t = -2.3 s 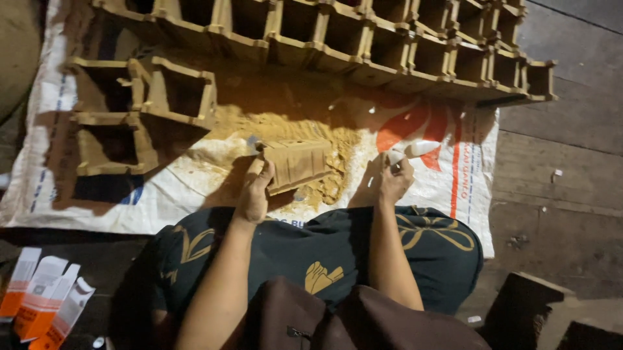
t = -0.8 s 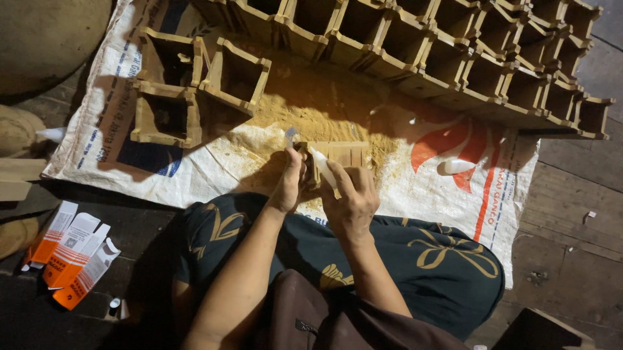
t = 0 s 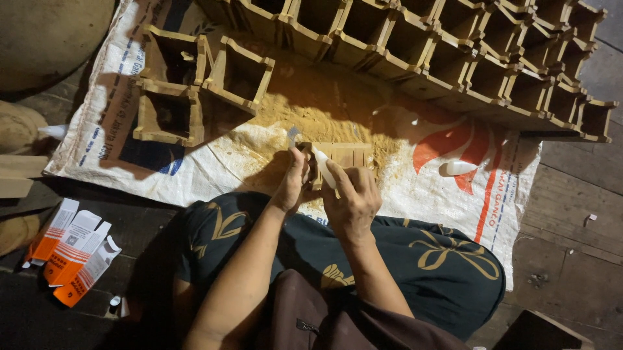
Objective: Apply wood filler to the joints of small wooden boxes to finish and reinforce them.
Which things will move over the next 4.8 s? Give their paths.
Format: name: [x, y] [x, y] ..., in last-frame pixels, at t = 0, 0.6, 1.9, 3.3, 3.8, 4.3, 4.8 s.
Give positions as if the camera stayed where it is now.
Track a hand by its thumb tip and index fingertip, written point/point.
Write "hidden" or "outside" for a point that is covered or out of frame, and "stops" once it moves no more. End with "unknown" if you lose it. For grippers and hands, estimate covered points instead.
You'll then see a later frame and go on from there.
small white glue bottle: [325, 169] [325, 170] [332, 171] [354, 171] [361, 172] [368, 173] [379, 174]
left hand: [298, 131]/[328, 151] [297, 132]/[323, 159] [298, 151]/[321, 151] [290, 150]/[314, 171] [289, 150]/[305, 173] [290, 152]/[316, 166] [293, 148]/[311, 172]
right hand: [331, 175]/[328, 164] [331, 176]/[327, 165] [336, 175]/[334, 167] [357, 175]/[357, 165] [363, 173]/[364, 166] [369, 175]/[371, 166] [378, 175]/[380, 167]

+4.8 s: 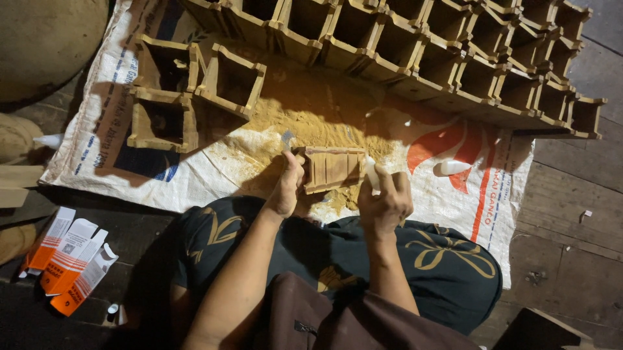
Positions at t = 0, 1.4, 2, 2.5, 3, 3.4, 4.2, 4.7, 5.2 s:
small wooden box: [331, 168] [333, 170] [323, 166] [295, 147] [282, 141] [282, 141] [290, 166] [290, 177] [304, 195]
small white glue bottle: [373, 175] [333, 176] [393, 179] [448, 197] [422, 191] [412, 202] stops
left hand: [286, 151]/[306, 175] [295, 150]/[328, 150] [326, 180]/[311, 148] [334, 184]/[321, 153] [272, 177]/[248, 150] [260, 195]/[234, 168] [282, 206]/[255, 147] [295, 216]/[262, 152] [300, 231]/[291, 171]
right hand: [372, 176]/[373, 168] [336, 178]/[337, 172] [385, 180]/[398, 172] [435, 195]/[445, 192] [416, 188]/[427, 189] [401, 202]/[420, 194] [300, 196]/[298, 181] [347, 197]/[353, 190] [345, 196]/[349, 190]

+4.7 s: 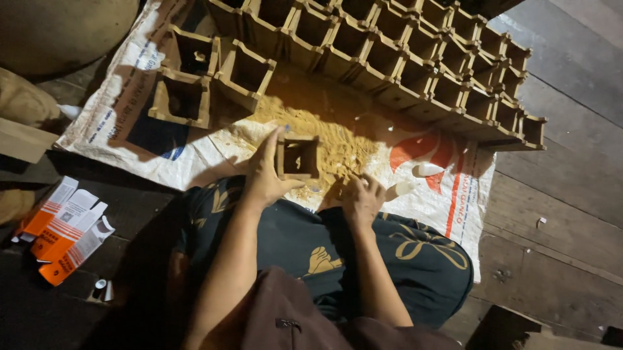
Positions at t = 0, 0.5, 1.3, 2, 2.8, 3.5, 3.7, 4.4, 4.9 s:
small wooden box: [298, 158] [310, 176] [318, 179] [317, 177] [319, 176] [319, 180] [317, 179] [317, 177] [313, 163]
left hand: [304, 188]/[281, 126] [307, 202]/[306, 143] [305, 193]/[314, 152] [303, 194]/[313, 151] [312, 193]/[313, 152] [321, 188]/[327, 156] [313, 169]/[328, 153] [318, 195]/[319, 152] [321, 189]/[303, 135]
right hand: [344, 188]/[350, 180] [348, 173]/[352, 169] [350, 182]/[342, 172] [351, 183]/[341, 165] [353, 179]/[353, 181] [327, 165]/[328, 167] [325, 172]/[320, 166] [323, 181]/[314, 165] [341, 189]/[346, 187]

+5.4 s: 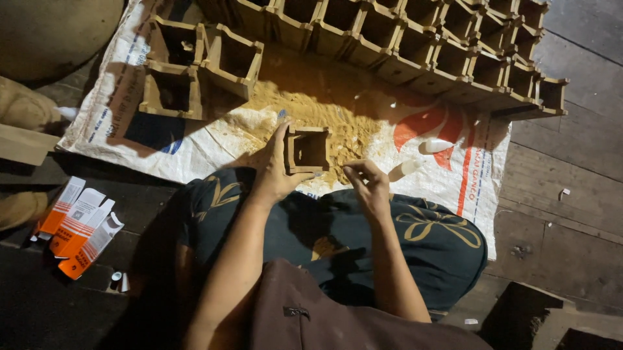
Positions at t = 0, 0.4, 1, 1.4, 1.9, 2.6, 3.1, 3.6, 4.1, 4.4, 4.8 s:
right hand: [340, 167]/[342, 162] [326, 170]/[330, 165] [324, 166]/[332, 158] [341, 175]/[346, 172] [323, 170]/[324, 171] [299, 169]/[304, 162] [358, 164]/[358, 162] [348, 167]/[351, 167] [295, 175]/[299, 167] [301, 161]/[300, 155] [287, 171]/[295, 157]

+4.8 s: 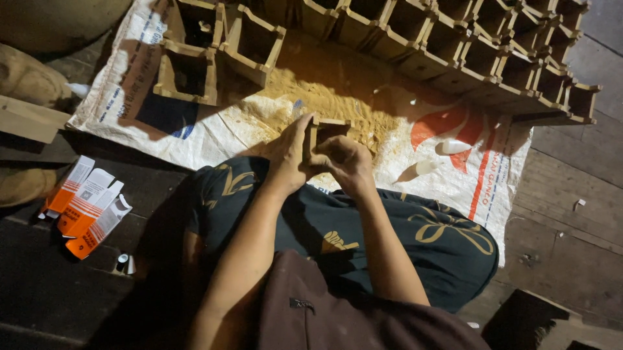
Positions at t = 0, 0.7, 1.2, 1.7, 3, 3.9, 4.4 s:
small white glue bottle: [424, 167] [424, 167] [424, 167] [424, 167] [377, 178] stops
right hand: [305, 160]/[314, 146] [369, 169]/[372, 168] [363, 155]/[363, 154] [410, 166]/[418, 168] [373, 179]/[380, 170] stops

